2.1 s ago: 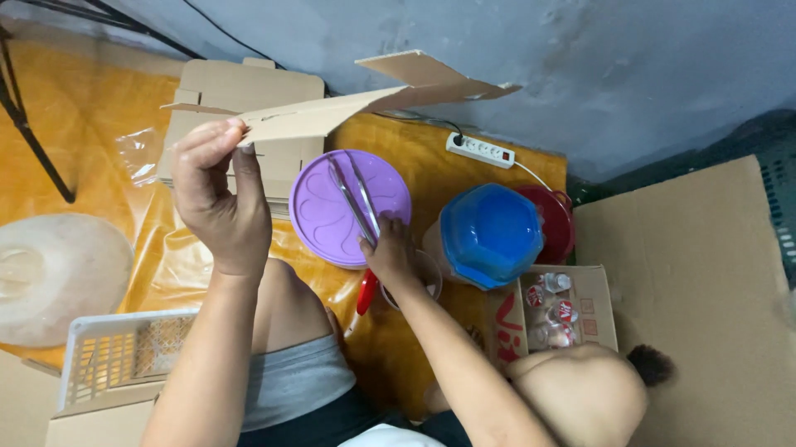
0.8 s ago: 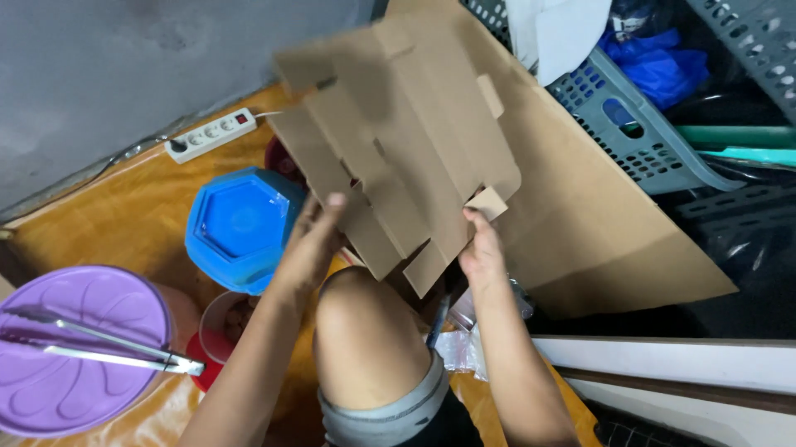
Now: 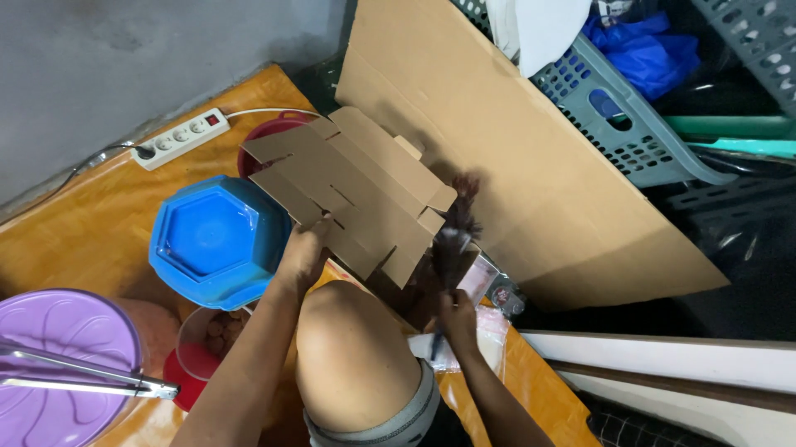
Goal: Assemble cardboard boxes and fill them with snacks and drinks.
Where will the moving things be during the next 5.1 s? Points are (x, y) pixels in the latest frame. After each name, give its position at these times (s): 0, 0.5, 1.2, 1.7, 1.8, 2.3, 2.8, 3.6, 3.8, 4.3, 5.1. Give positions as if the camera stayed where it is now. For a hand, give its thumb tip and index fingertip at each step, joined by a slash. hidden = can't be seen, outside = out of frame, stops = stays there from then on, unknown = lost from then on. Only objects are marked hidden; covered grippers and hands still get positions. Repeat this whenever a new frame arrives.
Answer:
brown folding cardboard box: (351, 192) (362, 175) (411, 88) (375, 215) (377, 217) (379, 216) (386, 177) (149, 118) (55, 170) outside (15, 394)
dark feather duster: (454, 242) (355, 221) (470, 227) (474, 218) (402, 233) (369, 241) (482, 238) (427, 264) (404, 253) stops
left hand: (340, 206)/(338, 209) (341, 202)/(339, 202) (361, 219)/(377, 177) (366, 263)/(361, 246) (364, 258)/(356, 249) (355, 252)/(355, 253) (336, 183)/(357, 155) (95, 198)/(87, 176) (14, 262)/(5, 243) outside outside
right hand: (442, 294)/(445, 292) (428, 281)/(429, 261) (480, 271)/(477, 269) (485, 289)/(490, 273) (458, 306)/(457, 286) (446, 285)/(445, 272) (476, 297)/(473, 296) (449, 315)/(451, 301) (461, 306)/(468, 293) (128, 285)/(87, 108) (146, 237)/(153, 226)

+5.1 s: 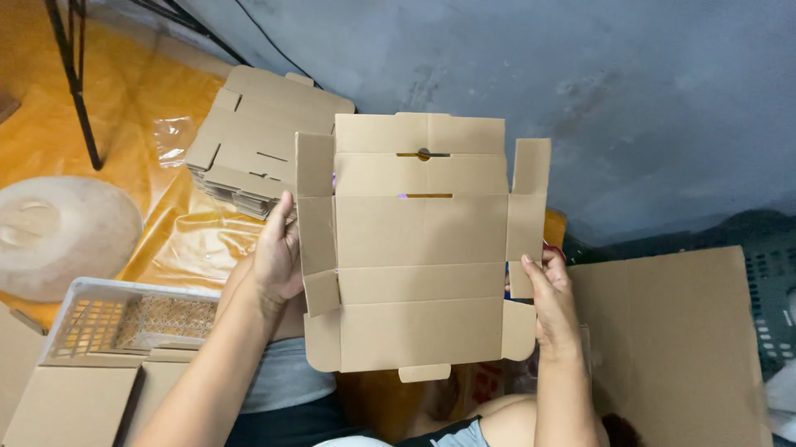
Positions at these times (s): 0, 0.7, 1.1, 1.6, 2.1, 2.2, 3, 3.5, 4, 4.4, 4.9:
brown folding cardboard box: (420, 246) (420, 275) (418, 281) (414, 295) (409, 291) (410, 293) (409, 292) (407, 291) (405, 304) (403, 311) (400, 314)
left hand: (291, 189)/(342, 193) (325, 191)/(345, 184) (333, 209)/(343, 189) (339, 215)/(358, 211) (338, 213)/(355, 209) (338, 214)/(354, 209) (339, 213)/(352, 205) (341, 208)/(348, 186) (339, 205)/(347, 203) stops
right hand: (528, 256)/(531, 254) (536, 268)/(524, 261) (522, 249)/(515, 226) (523, 245)/(509, 232) (516, 245)/(499, 244) (511, 242)/(492, 237) (517, 242)/(487, 241) (509, 243)/(503, 220) (509, 235)/(484, 236) (533, 234)/(495, 240) (496, 260)/(488, 234)

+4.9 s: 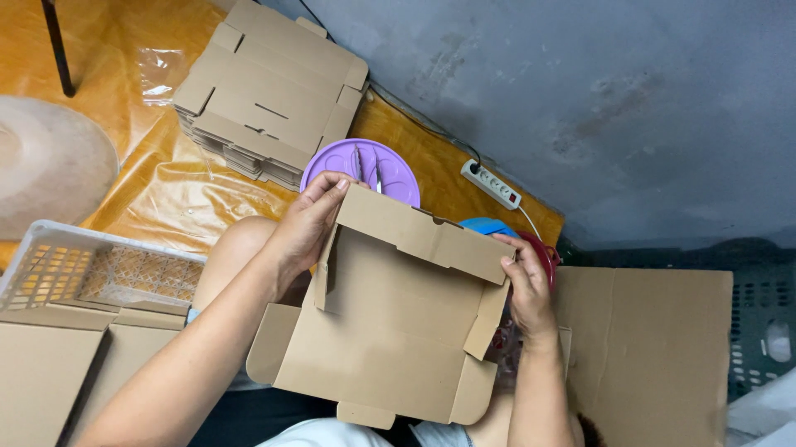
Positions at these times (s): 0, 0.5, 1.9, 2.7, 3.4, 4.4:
brown folding cardboard box: (398, 304) (400, 313) (472, 237) (466, 250) (457, 164) (477, 212)
left hand: (346, 182)/(353, 181) (358, 203)/(365, 184) (418, 190)/(414, 189) (405, 179)/(396, 193) (376, 155)/(379, 149) (387, 177)/(406, 167)
right hand: (505, 260)/(500, 232) (489, 266)/(494, 246) (580, 270)/(613, 261) (549, 265)/(555, 248) (626, 279)/(604, 275) (563, 265)/(548, 246)

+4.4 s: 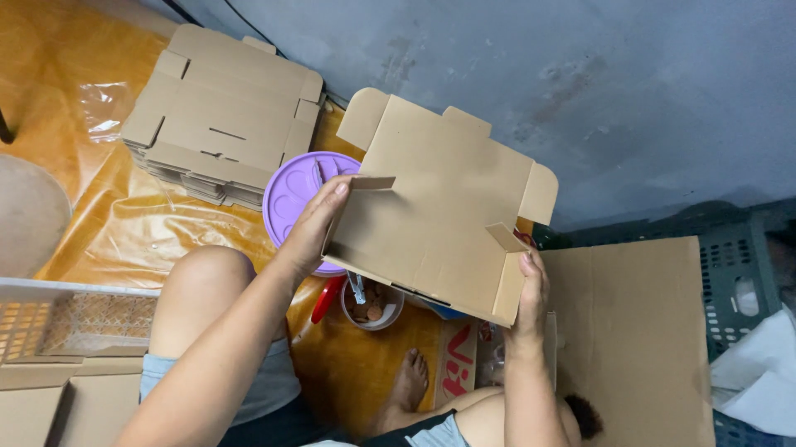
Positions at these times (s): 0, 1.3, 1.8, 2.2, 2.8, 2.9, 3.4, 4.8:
brown folding cardboard box: (438, 211) (442, 209) (438, 211) (431, 208) (430, 215) (430, 215) (429, 220) (416, 243)
left hand: (344, 187)/(363, 175) (344, 188)/(347, 169) (339, 185)/(344, 175) (337, 182)/(337, 167) (329, 176)/(341, 168) (321, 171)/(346, 168) (342, 182)/(343, 167) (340, 194)/(343, 180)
right hand: (527, 252)/(513, 236) (518, 243)/(516, 235) (523, 247)/(518, 236) (513, 250)/(512, 229) (510, 252)/(511, 232) (509, 252)/(511, 233) (515, 253)/(517, 238) (508, 254)/(507, 241)

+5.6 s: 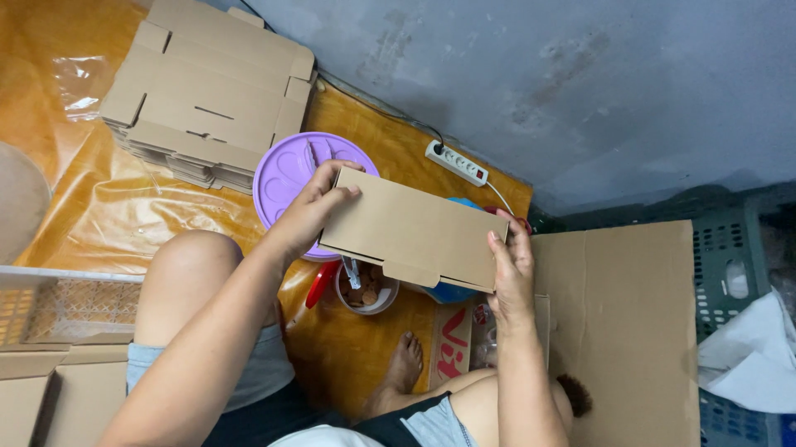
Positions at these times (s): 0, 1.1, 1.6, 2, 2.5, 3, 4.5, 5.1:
brown folding cardboard box: (414, 230) (403, 210) (410, 211) (414, 212) (430, 213) (469, 228) (483, 240) (483, 240)
left hand: (351, 191)/(357, 163) (335, 183)/(339, 185) (336, 176)/(340, 168) (342, 162)/(341, 152) (350, 172)/(352, 148) (410, 161)/(417, 162) (344, 182)/(338, 184) (300, 318)/(301, 319)
right hand: (492, 232)/(503, 209) (469, 252)/(503, 206) (487, 245)/(516, 205) (484, 245)/(511, 206) (502, 239)/(524, 208) (539, 233)/(549, 244) (548, 384)/(530, 369) (574, 431)/(562, 408)

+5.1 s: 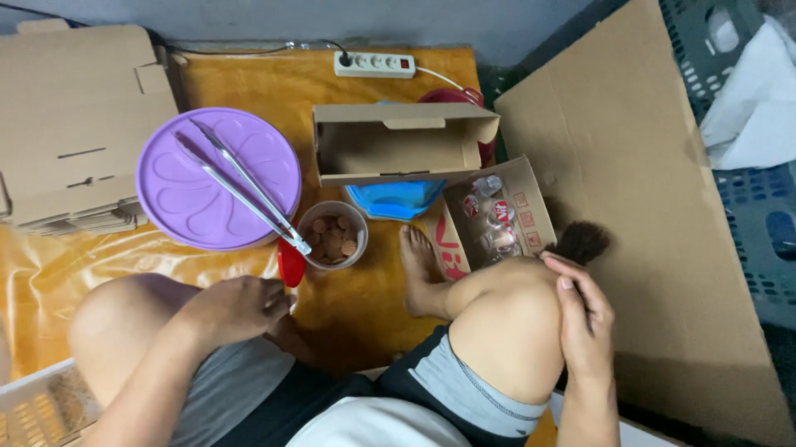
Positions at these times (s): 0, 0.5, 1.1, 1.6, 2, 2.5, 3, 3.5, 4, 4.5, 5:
round red plastic lid: (290, 261) (290, 261) (302, 246) (303, 245) (317, 235) (323, 228) (336, 223) stops
sealed Vit water cup: hidden (508, 262) (508, 262) (508, 262) (500, 253) (490, 244) (482, 237) (489, 218) (388, 221) (373, 223) (367, 224)
left hand: (272, 298)/(275, 297) (272, 261)/(245, 272) (292, 253)/(284, 262) (321, 270)/(304, 277) (336, 269)/(329, 262) (338, 262)/(339, 249) (380, 268)/(369, 251) (449, 259)/(449, 184) (380, 247)/(371, 187) (352, 244)/(354, 179) (344, 247)/(348, 183)
right hand: (563, 279)/(547, 262) (561, 290)/(549, 288) (546, 291)/(538, 287) (525, 289)/(521, 287) (481, 255)/(481, 251) (447, 244)/(446, 236) (473, 240)/(490, 221) (493, 246)/(496, 146) (395, 264)/(402, 162) (378, 250)/(379, 191) (369, 253)/(377, 175)

